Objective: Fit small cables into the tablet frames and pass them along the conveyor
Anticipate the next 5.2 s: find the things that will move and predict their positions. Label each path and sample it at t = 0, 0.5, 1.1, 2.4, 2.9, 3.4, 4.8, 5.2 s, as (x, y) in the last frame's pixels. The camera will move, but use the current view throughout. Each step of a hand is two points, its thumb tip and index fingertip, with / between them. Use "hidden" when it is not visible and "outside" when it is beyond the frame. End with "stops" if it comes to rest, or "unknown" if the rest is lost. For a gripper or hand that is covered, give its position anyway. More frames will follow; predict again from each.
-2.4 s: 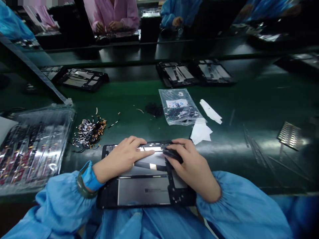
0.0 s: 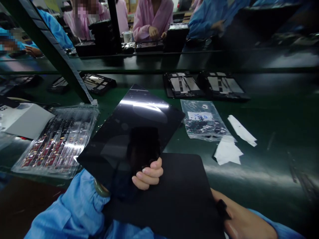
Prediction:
black tablet frame with silver back: hidden (135, 137) (137, 139) (166, 185) (161, 189) (158, 188) (156, 187) (154, 185)
black tweezers: (223, 209) (214, 178) (188, 168) (274, 158) (198, 151) (177, 151) (180, 147) (172, 148)
black foam mat: (169, 196) (167, 198) (162, 228) (162, 228) (162, 228) hidden hidden hidden
right hand: (226, 225)/(182, 184) (197, 177)/(191, 176) (164, 157)/(162, 165) (234, 149)/(218, 152) (177, 147)/(175, 146) (160, 152)/(160, 153) (162, 149)/(164, 152) (161, 148)/(164, 153)

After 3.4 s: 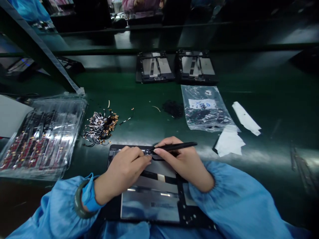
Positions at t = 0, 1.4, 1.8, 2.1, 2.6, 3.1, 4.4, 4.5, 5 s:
black tweezers: (175, 147) (179, 143) (170, 145) (167, 143) (166, 143) (167, 143) (167, 144) (167, 144) (180, 139)
left hand: (148, 162)/(151, 159) (147, 162)/(151, 161) (153, 171)/(153, 162) (151, 163)/(154, 162) (151, 163)/(153, 162) (150, 159)/(151, 162) (151, 160)/(147, 162) (150, 160)/(147, 163) (145, 163)/(153, 155)
right hand: (156, 148)/(156, 148) (158, 145)/(161, 148) (157, 146)/(161, 150) (157, 142)/(161, 148) (156, 140)/(160, 147) (156, 141)/(160, 145) (154, 143)/(159, 147) (153, 144)/(159, 147) (160, 138)/(166, 140)

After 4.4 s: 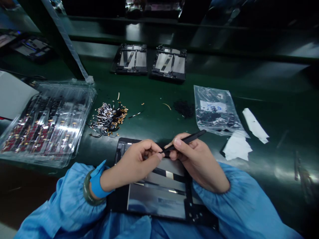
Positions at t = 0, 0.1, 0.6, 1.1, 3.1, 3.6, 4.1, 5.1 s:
black tablet frame with silver back: (159, 181) (159, 181) (161, 180) (161, 181) hidden (223, 36) stops
black tablet frame with silver back: (169, 63) (169, 63) (169, 63) (169, 63) (169, 63) (156, 26) (240, 147) (170, 169)
black tweezers: (184, 141) (185, 141) (197, 137) (187, 142) hidden hidden (302, 150) (253, 135)
black foam mat: hidden hidden hidden hidden hidden hidden (194, 185) (168, 202)
left hand: (166, 155)/(160, 157) (164, 156)/(160, 158) (155, 159)/(164, 151) (153, 164)/(162, 159) (124, 61)/(124, 67) (131, 40)/(131, 48) (127, 89)/(127, 99) (147, 142)/(150, 135)
right hand: (171, 139)/(174, 143) (171, 139)/(173, 144) (176, 134)/(179, 138) (167, 141)/(169, 145) unknown

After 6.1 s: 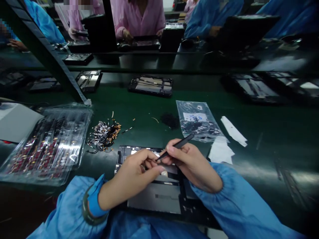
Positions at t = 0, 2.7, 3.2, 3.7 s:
black tweezers: (175, 147) hidden (166, 176) (187, 166)
thin black flex cable: hidden (45, 126) (137, 141) (142, 137)
left hand: (164, 169)/(159, 166) (48, 136)/(48, 138) (134, 147)/(138, 153) (143, 152)/(150, 157)

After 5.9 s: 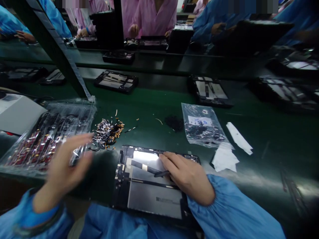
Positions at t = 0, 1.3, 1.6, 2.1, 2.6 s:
black tablet frame with silver back: (156, 183) (158, 181) (158, 182) (157, 182) (116, 130)
black tweezers: (162, 174) (176, 181) (177, 180) (216, 185) (216, 187)
black foam mat: hidden hidden hidden (162, 218) (166, 188)
thin black flex cable: (155, 151) (166, 158) (166, 158) (165, 159) hidden
right hand: (170, 163)/(160, 157) (186, 169)/(174, 161) (185, 169)/(173, 160) (205, 178)/(201, 171) (199, 183)/(187, 168)

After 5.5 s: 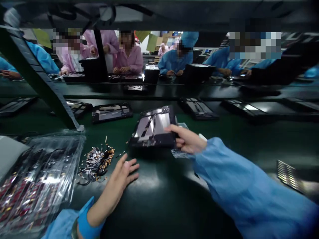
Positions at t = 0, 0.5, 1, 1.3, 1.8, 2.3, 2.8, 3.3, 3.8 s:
black tablet frame with silver back: hidden (151, 205) (151, 211) (153, 208) (153, 210) (155, 214) stops
black tweezers: hidden (248, 172) (213, 161) (210, 158) (212, 160) (172, 173) (165, 173) (164, 166) (172, 163)
left hand: (128, 161)/(129, 155) (120, 177)/(120, 168) (127, 176)/(122, 174) (136, 183)/(133, 174) (136, 182)/(135, 173) (167, 200)/(158, 188) (152, 195)/(143, 181) (103, 183)/(98, 178) (26, 188)/(26, 185)

